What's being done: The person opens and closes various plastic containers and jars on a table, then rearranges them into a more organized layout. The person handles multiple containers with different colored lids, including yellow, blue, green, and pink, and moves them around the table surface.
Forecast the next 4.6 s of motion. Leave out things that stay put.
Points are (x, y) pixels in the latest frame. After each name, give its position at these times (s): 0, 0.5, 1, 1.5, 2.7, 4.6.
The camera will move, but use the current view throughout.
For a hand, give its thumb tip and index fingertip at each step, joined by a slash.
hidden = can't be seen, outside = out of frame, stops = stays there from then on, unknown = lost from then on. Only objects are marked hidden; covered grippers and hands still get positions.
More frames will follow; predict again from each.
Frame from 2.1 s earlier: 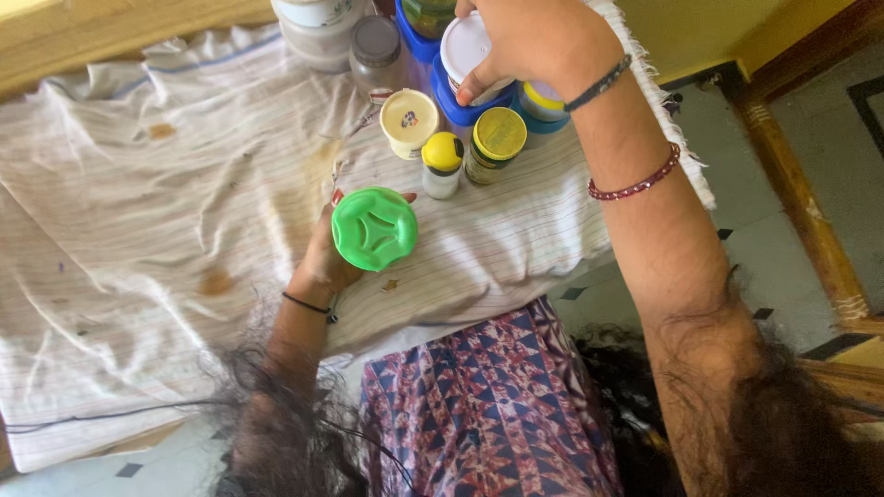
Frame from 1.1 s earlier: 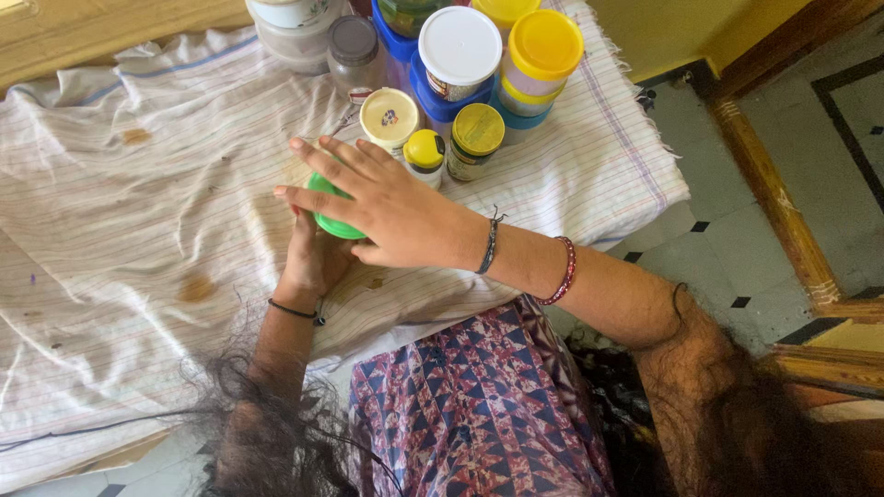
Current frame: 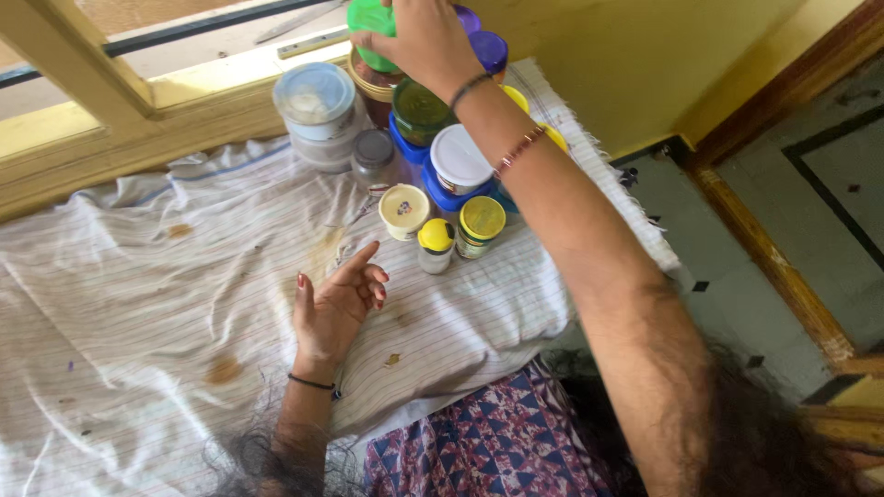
tall purple tumbler with lid: (467, 22) (467, 22) (467, 22) (467, 22) (467, 22) (301, 71)
left hand: (293, 276)/(376, 247) (299, 281)/(371, 262) (238, 378)/(242, 356) outside outside (312, 223)/(282, 213)
right hand: (361, 41)/(391, 6) (638, 146)/(649, 137) (562, 200)/(576, 182) (548, 201)/(563, 180) (552, 246)/(563, 230) (339, 66)/(325, 73)

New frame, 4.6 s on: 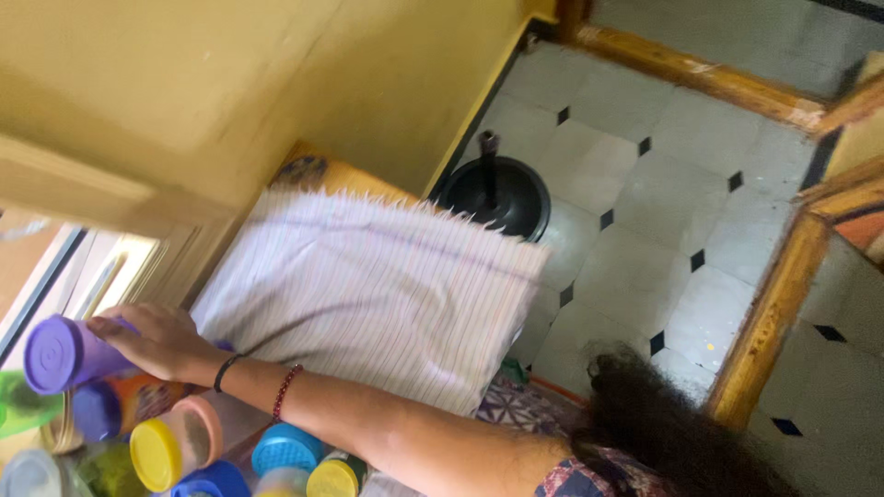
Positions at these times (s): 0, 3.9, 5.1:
tall purple tumbler with lid: (80, 353) outside outside
clear box with blue lid and orange contents: (210, 482) outside outside
left hand: (208, 470)/(182, 473) outside outside

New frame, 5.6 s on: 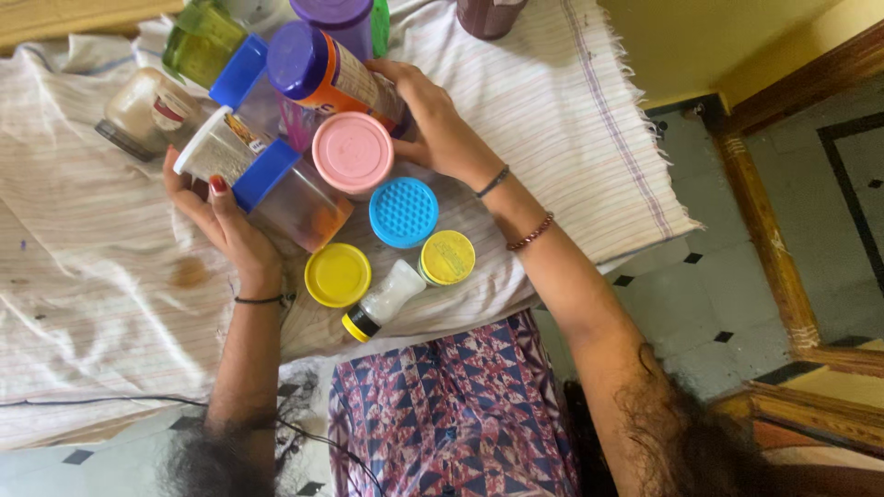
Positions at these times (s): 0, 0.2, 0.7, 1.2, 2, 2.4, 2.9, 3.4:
orange Bournvita jar with purple lid: (336, 77) (347, 78) (488, 28) (541, 33) (533, 47) (519, 54) stops
tall purple tumbler with lid: (338, 18) (338, 18) (338, 18) (338, 18) (338, 18) (338, 18) (405, 67) (572, 79)
right hand: (376, 144)/(379, 65) (369, 136)/(380, 49) (465, 66)/(511, 21) (513, 61)/(558, 18) (501, 54)/(574, 12) (447, 68)/(502, 32) (396, 99)/(443, 61) (528, 99)/(632, 60)

